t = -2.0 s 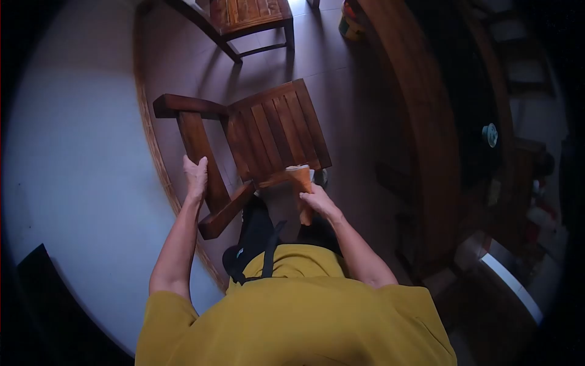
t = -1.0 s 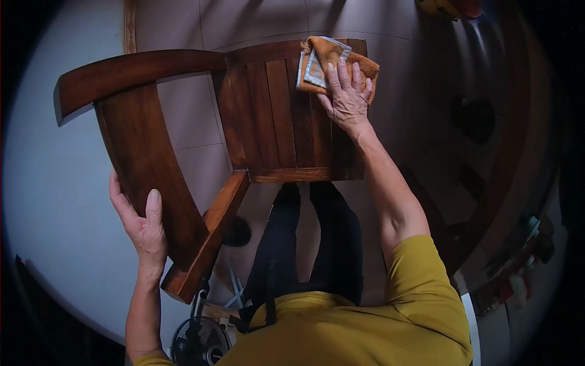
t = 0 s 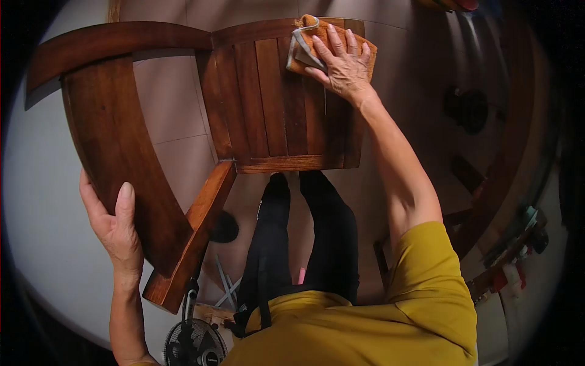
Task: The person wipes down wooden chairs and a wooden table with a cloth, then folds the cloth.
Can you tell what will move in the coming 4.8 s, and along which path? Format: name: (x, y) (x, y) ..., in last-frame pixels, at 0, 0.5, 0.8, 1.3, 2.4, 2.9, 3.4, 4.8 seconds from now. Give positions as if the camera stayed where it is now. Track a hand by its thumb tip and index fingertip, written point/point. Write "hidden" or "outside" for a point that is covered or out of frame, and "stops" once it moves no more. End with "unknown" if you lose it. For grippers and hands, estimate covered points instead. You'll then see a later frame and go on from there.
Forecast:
orange cloth: (329, 52) (331, 70) (331, 106) (329, 142) (291, 66) (292, 69) (292, 74) (294, 70)
left hand: (121, 184)/(92, 156) (120, 184)/(87, 155) (123, 191)/(84, 157) (160, 214)/(165, 199) (280, 99)/(284, 65) (281, 102)/(282, 67) (280, 97)/(278, 64) (280, 95)/(276, 69)
right hand: (308, 69)/(314, 38) (302, 102)/(315, 63) (317, 128)/(316, 103) (318, 161)/(314, 137) (287, 98)/(283, 69) (294, 99)/(283, 73) (293, 100)/(280, 76) (298, 100)/(287, 75)

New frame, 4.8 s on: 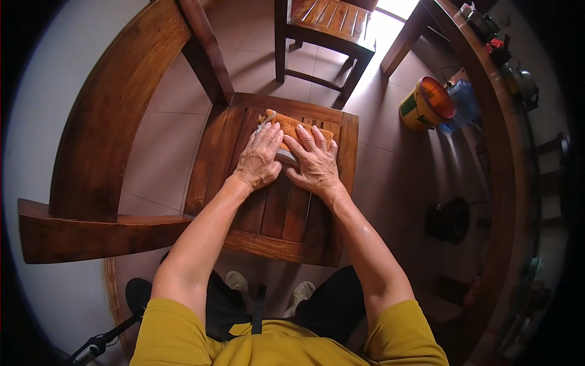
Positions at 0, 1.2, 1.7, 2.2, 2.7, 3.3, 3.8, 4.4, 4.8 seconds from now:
orange cloth: (294, 135) (317, 138) (290, 172) (300, 246) (334, 261) (375, 244) (392, 200) (369, 214) (356, 215)
left hand: (273, 160)/(279, 131) (302, 148)/(301, 140) (277, 199)/(266, 177) (301, 280)/(296, 263) (319, 285)/(327, 268) (361, 267)/(369, 247) (379, 222)/(386, 200) (353, 229)/(361, 208) (338, 234)/(345, 211)
right hand: (289, 169)/(287, 136) (312, 160)/(309, 135) (289, 193)/(280, 175) (310, 263)/(297, 253) (343, 279)/(332, 269) (374, 264)/(374, 249) (387, 220)/(390, 202) (364, 229)/(368, 214) (350, 232)/(353, 215)

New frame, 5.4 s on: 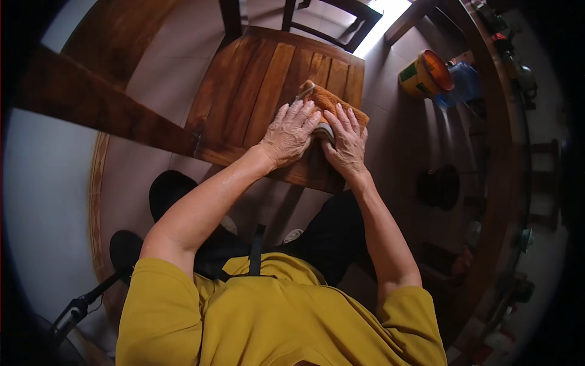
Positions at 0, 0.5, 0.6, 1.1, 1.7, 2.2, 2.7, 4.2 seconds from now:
orange cloth: (329, 110) (315, 100) (313, 99) (253, 98) (200, 61) (205, 45) (208, 80) (210, 110)
left hand: (312, 135)/(319, 112) (304, 133)/(306, 105) (302, 131)/(304, 103) (238, 139)/(237, 108) (202, 112)/(198, 85) (207, 105)/(209, 91) (217, 105)/(209, 81) (210, 142)/(204, 116)
right hand: (323, 137)/(327, 112) (316, 128)/(317, 101) (314, 127)/(316, 99) (253, 132)/(248, 103) (202, 79)/(198, 61) (199, 56)/(200, 41) (216, 112)/(203, 89) (214, 148)/(199, 123)

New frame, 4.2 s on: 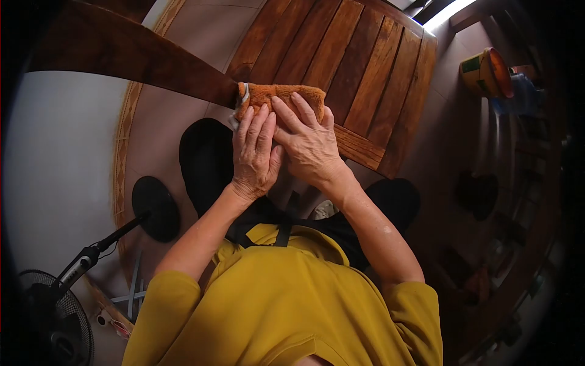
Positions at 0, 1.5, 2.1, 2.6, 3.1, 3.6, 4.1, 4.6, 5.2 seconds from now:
orange cloth: (280, 105) (380, 82) (384, 77) (372, 72) (363, 71) (361, 69) (353, 66) (359, 81) (368, 83)
left hand: (279, 145)/(272, 114) (369, 114)/(379, 84) (374, 103)/(383, 77) (367, 95)/(375, 71) (357, 87)/(363, 64) (349, 78)/(350, 52) (340, 83)/(343, 57) (357, 96)/(353, 68) (360, 95)/(356, 69)
right hand: (283, 150)/(266, 120) (365, 119)/(371, 86) (369, 106)/(376, 78) (360, 100)/(368, 70) (350, 91)/(357, 63) (347, 88)/(354, 62) (340, 88)/(347, 63) (369, 109)/(380, 87) (454, 339)/(459, 318)

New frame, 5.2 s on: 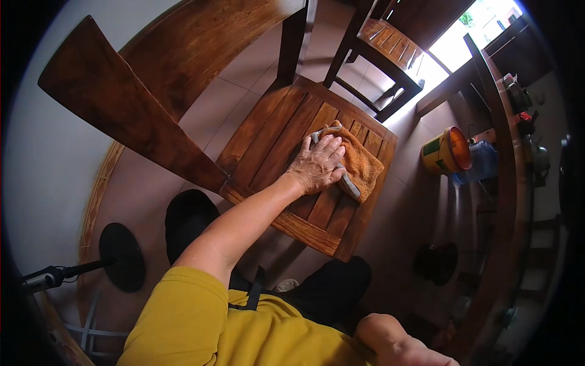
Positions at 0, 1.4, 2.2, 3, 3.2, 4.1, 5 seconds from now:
orange cloth: (350, 161) (356, 160) (364, 164) (371, 178) (371, 175) (374, 151) (369, 164)
left hand: (341, 171)/(341, 148) (342, 167)/(344, 146) (351, 176)/(352, 149) (360, 185)/(362, 162) (361, 186)/(363, 162) (355, 188)/(358, 159) (360, 186)/(363, 156)
right hand: (451, 346)/(449, 329) (346, 191)/(363, 169) (343, 178)/(354, 153) (351, 193)/(362, 172) (352, 191)/(364, 168) (357, 159)/(372, 140) (357, 188)/(366, 163)

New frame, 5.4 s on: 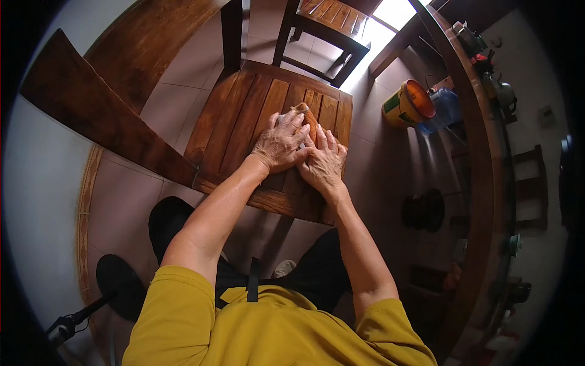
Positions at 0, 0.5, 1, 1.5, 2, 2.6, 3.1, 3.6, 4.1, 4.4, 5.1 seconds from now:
orange cloth: (309, 130) (309, 126) (308, 123) (308, 122) (311, 125) (315, 127) (313, 127) (311, 128) (312, 121) (312, 112) (310, 112)
left hand: (310, 150)/(308, 124) (309, 147)/(306, 121) (308, 144)/(301, 116) (307, 143)/(300, 116) (309, 143)/(303, 117) (308, 135)/(302, 112) (307, 126)/(299, 105) (308, 142)/(302, 115) unknown
right hand: (299, 155)/(303, 129) (299, 151)/(305, 125) (299, 147)/(305, 121) (300, 148)/(306, 121) (303, 147)/(308, 121) (300, 155)/(307, 128) (297, 156)/(308, 130) (302, 151)/(310, 128) (300, 137)/(313, 118) (303, 125)/(316, 109) (301, 129)/(318, 110)

